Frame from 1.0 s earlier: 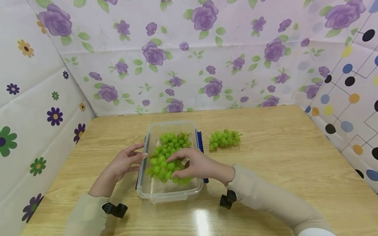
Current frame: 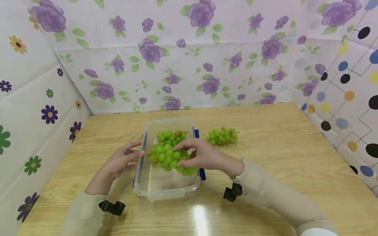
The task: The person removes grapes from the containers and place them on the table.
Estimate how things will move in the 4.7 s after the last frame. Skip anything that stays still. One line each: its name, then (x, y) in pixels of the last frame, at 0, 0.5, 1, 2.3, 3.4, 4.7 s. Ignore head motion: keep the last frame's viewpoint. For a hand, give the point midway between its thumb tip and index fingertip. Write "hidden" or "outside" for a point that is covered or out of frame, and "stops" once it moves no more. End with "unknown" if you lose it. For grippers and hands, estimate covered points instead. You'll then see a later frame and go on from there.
bunch of green grapes: (171, 159) (174, 157) (179, 153) (199, 150) (215, 152) (227, 159)
right hand: (174, 157) (176, 154) (180, 151) (200, 149) (215, 151) (226, 157)

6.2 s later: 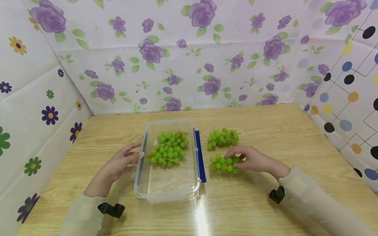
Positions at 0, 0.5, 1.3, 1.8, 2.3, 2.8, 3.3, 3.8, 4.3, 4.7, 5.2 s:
right hand: (226, 161) (226, 162) (224, 161) (224, 160) (225, 154) (224, 151) (221, 148) (216, 143) (206, 143) (199, 143) (191, 142)

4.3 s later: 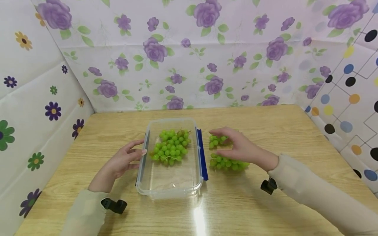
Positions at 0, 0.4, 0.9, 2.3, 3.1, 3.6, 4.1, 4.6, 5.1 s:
right hand: (209, 142) (202, 142) (194, 141) (173, 144) (165, 147) (163, 149) (162, 149) (163, 151) (164, 152)

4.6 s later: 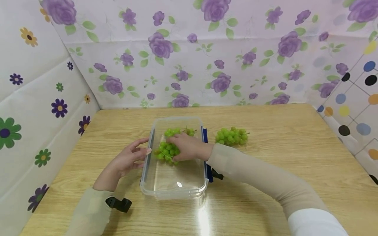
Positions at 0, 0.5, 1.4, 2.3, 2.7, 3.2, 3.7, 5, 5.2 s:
bunch of green grapes: (172, 152) (172, 153) (172, 154) (172, 155) (172, 155) (173, 156) (172, 156) (171, 159) (172, 160)
right hand: (168, 150) (168, 152) (169, 155) (170, 155) (170, 156) stops

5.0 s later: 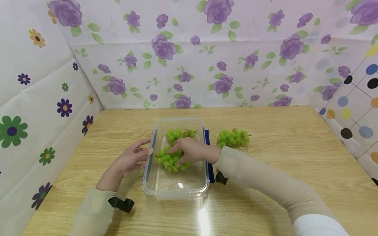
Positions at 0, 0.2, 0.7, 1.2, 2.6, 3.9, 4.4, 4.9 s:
right hand: (170, 158) (171, 159) (171, 159) (172, 161) (173, 159) (177, 158) (179, 156) (182, 154)

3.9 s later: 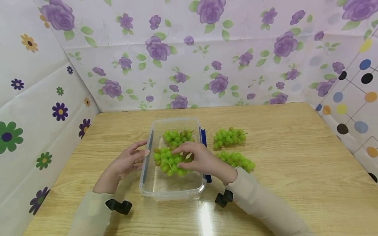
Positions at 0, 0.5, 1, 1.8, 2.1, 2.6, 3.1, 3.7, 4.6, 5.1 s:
bunch of green grapes: (171, 162) (173, 160) (175, 157) (182, 150) (187, 148) (193, 144) (202, 142) (216, 142) (231, 139) (240, 137)
right hand: (173, 159) (175, 157) (178, 155) (186, 148) (191, 146) (197, 143) (207, 141) (219, 141) (235, 137) (242, 137)

